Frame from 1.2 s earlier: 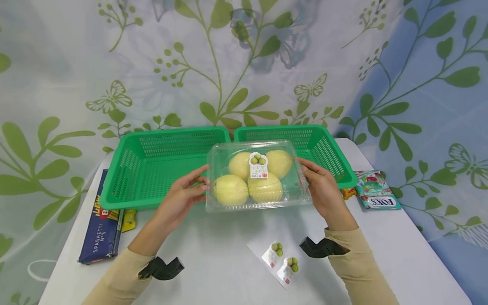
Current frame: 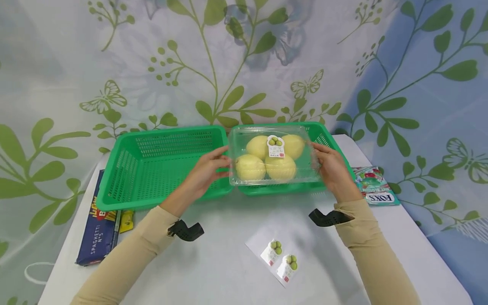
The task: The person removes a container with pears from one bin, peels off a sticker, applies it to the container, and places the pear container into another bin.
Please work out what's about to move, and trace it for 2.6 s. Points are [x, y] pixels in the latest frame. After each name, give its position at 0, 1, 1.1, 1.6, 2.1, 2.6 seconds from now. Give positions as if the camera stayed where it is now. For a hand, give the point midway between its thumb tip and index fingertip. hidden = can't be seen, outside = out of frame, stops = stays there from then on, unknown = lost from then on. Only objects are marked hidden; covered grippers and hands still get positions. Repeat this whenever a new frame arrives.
clear plastic container of pears: [273, 156] [283, 151] [284, 152] [283, 154] [283, 157] [281, 159]
left hand: [234, 153] [252, 149] [253, 150] [260, 154] stops

